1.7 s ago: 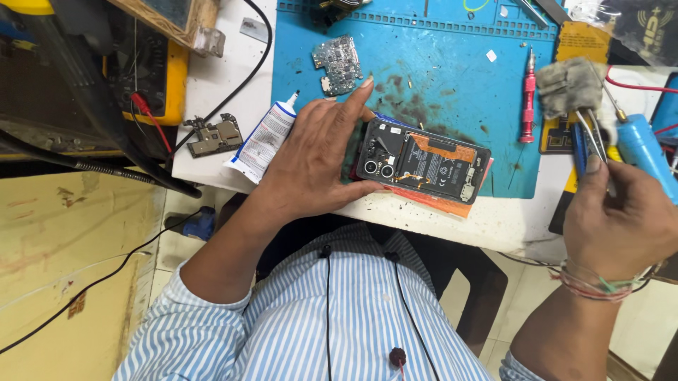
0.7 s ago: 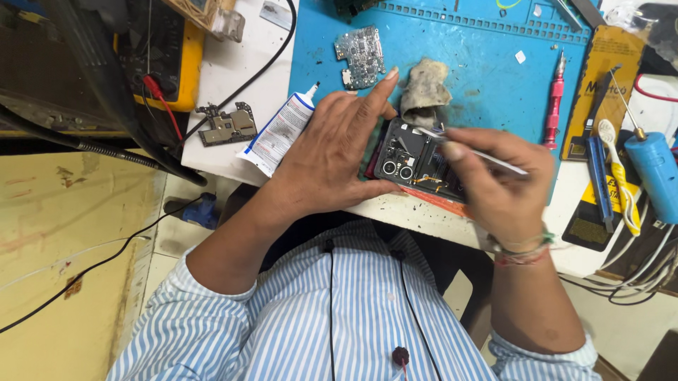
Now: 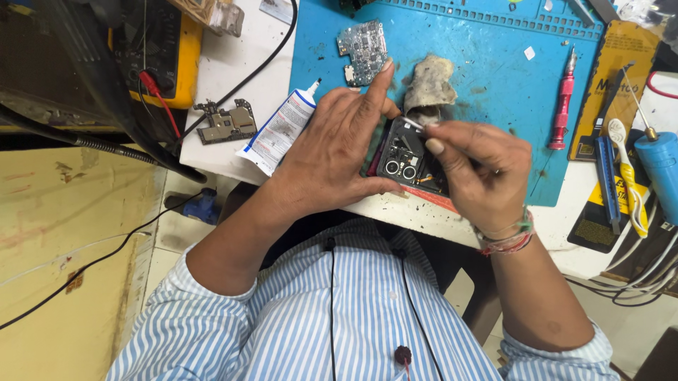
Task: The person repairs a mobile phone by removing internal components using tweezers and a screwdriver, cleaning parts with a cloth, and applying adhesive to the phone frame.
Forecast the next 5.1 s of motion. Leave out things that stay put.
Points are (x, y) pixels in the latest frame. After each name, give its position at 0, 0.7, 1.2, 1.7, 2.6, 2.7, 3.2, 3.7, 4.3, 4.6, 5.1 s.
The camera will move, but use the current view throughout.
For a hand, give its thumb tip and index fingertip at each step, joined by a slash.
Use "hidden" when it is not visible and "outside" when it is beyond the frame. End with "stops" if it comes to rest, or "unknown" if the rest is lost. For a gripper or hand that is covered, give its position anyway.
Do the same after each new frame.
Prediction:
opened smartphone: (421, 161) (414, 152) (423, 150) (418, 148) (430, 152) (422, 149) (442, 156) (428, 163) (445, 166) stops
metal tweezers: (424, 129) (456, 177) (412, 177) (420, 164) (398, 178) (410, 164) (394, 183) (429, 126) (555, 186) (565, 214) (561, 233)
left hand: (400, 206)/(384, 67) (403, 201)/(388, 70) (408, 197)/(394, 73) (405, 194)/(400, 73) (397, 182)/(404, 73) (399, 191)/(407, 76) (394, 182)/(407, 73) (403, 197)/(405, 72) (401, 195)/(410, 77) (401, 194)/(414, 111) (401, 193)/(414, 111)
right hand: (429, 144)/(431, 130) (423, 166)/(421, 153) (413, 181)/(412, 169) (418, 167)/(417, 155) (412, 189)/(405, 176) (415, 176)/(411, 163) (409, 194)/(404, 183) (434, 136)/(435, 121) (534, 176)/(540, 168) (544, 203)/(551, 193) (537, 220)/(534, 216)

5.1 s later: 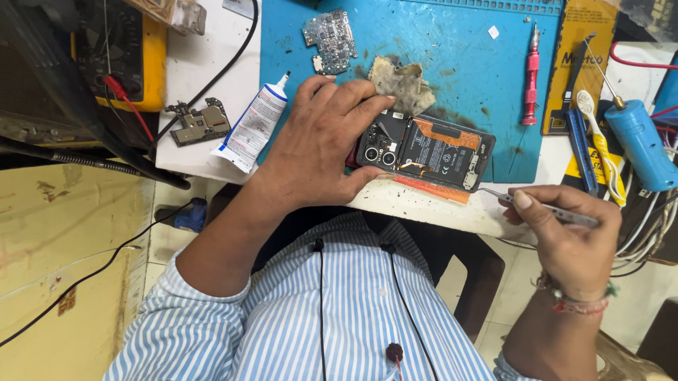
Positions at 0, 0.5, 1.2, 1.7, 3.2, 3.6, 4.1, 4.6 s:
metal tweezers: (542, 207) (464, 195) (420, 182) (408, 186) (414, 196) stops
right hand: (518, 197)/(515, 194) (452, 188)/(447, 179) (398, 177)/(394, 166) (395, 181)/(390, 170) (399, 193)/(399, 181) stops

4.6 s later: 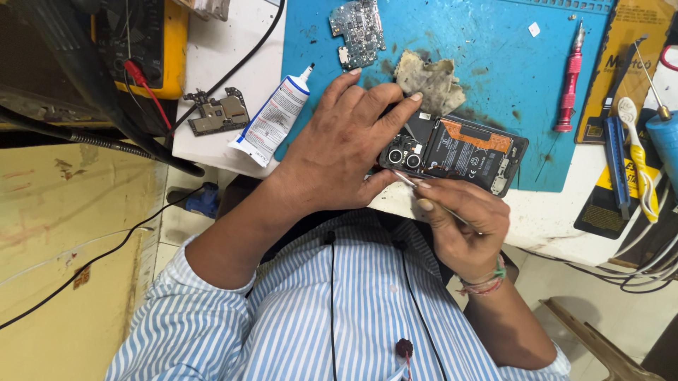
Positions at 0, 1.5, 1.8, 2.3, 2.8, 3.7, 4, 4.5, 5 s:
opened smartphone: (456, 150) (455, 149) (455, 150) (452, 151) (461, 122) (457, 117) stops
metal tweezers: (436, 202) (457, 198) (460, 196) (473, 212) (552, 203) (505, 216) (504, 214) (510, 211) (511, 211)
left hand: (401, 178)/(414, 97) (405, 182)/(413, 99) (407, 183)/(413, 97) (403, 183)/(416, 97) (425, 214)/(409, 142) (422, 202)/(444, 126) stops
right hand: (419, 199)/(420, 186) (439, 186)/(436, 178) (445, 182)/(440, 176) (467, 200)/(463, 185) (539, 182)/(554, 180) (472, 203)/(476, 194) (472, 202)/(476, 194) (478, 199)/(478, 192) (478, 197)/(479, 191)

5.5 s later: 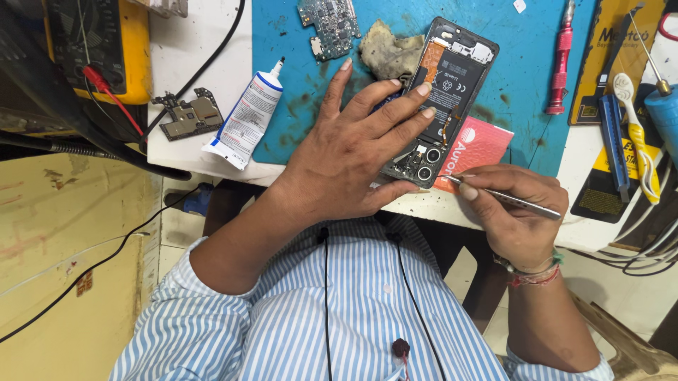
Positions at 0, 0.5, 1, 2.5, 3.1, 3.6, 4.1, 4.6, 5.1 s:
opened smartphone: (443, 103) (443, 102) (442, 102) (447, 109) (433, 127) stops
metal tweezers: (504, 197) (507, 195) (512, 190) (479, 260) (537, 143) stops
yellow and white toothbrush: (638, 137) (638, 137) (638, 137) (638, 137) (635, 111) (477, 179) (476, 210) (497, 219) (485, 197)
left hand: (413, 194)/(427, 111) (412, 194)/(429, 111) (413, 193)/(428, 111) (416, 203)/(429, 113) (427, 222)/(429, 133) (426, 217)/(452, 128) (430, 215)/(449, 133) (429, 229)/(446, 129) (427, 224)/(449, 131)
right hand: (471, 182)/(473, 176) (468, 181)/(471, 172) (474, 179)/(475, 171) (449, 210)/(457, 198) (653, 145)/(659, 145) (488, 217)/(486, 198) (481, 258)/(479, 219) (504, 253)/(504, 234) (485, 248)/(475, 226)

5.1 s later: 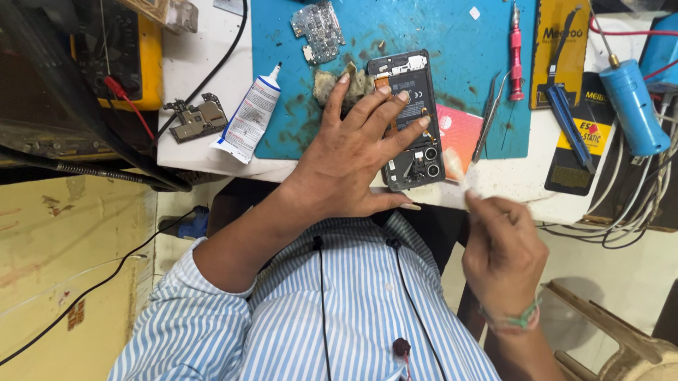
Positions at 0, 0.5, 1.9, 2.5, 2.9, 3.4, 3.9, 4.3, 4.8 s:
opened smartphone: (407, 120) (407, 121) (407, 112) (409, 115) (413, 116) (417, 132) (428, 151) (465, 17) (392, 35)
yellow and white toothbrush: (461, 178) (428, 195) (396, 164) (416, 53) (559, 53) stops
red and purple Aurora card: (457, 138) (457, 138) (457, 138) (457, 138) (457, 138) (457, 138) (457, 138) (468, 73) (512, 70)
left hand: (413, 206)/(422, 120) (404, 209)/(422, 119) (397, 181)/(344, 48) (404, 179)/(356, 54) (391, 168)/(362, 69) (385, 176)/(407, 127) (407, 173)/(422, 152) (418, 79)/(426, 50) (364, 37)/(385, 41)
right hand: (467, 226)/(456, 205) (442, 239)/(431, 212) (437, 220)/(417, 179) (458, 100)/(441, 75) (441, 142)/(487, 102) (408, 182)/(460, 134) (423, 204)/(469, 151) (488, 172)/(563, 103) (540, 76)/(585, 57)

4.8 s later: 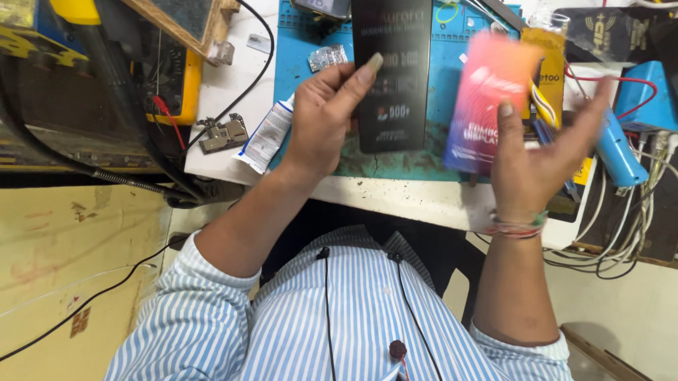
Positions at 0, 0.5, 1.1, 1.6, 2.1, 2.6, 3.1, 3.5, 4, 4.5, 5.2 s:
opened smartphone: (392, 72) (409, 128) (410, 136) (402, 132) (383, 116) (412, 138) (423, 147) (427, 149) (426, 150) (421, 139) (366, 146)
red and purple Aurora card: (490, 104) (476, 107) (476, 107) (494, 106) (434, 132) (432, 173) stops
left hand: (370, 72)/(387, 76) (382, 132)/(396, 126) (380, 143)/(393, 132) (374, 139)/(388, 128) (351, 119)/(366, 117) (396, 121)/(402, 121) (412, 187)/(413, 109) (414, 184)/(421, 109) (414, 182)/(420, 111) (409, 184)/(402, 92) (285, 171)/(292, 157)
right hand: (513, 108)/(547, 94) (432, 151)/(447, 127) (458, 153)/(471, 136) (502, 131)/(531, 116) (407, 176)/(445, 135) (460, 160)/(469, 138) (473, 162)/(481, 142) (469, 151)/(490, 135) (475, 149)/(496, 139) (497, 149)/(511, 142) (460, 156)/(482, 140)

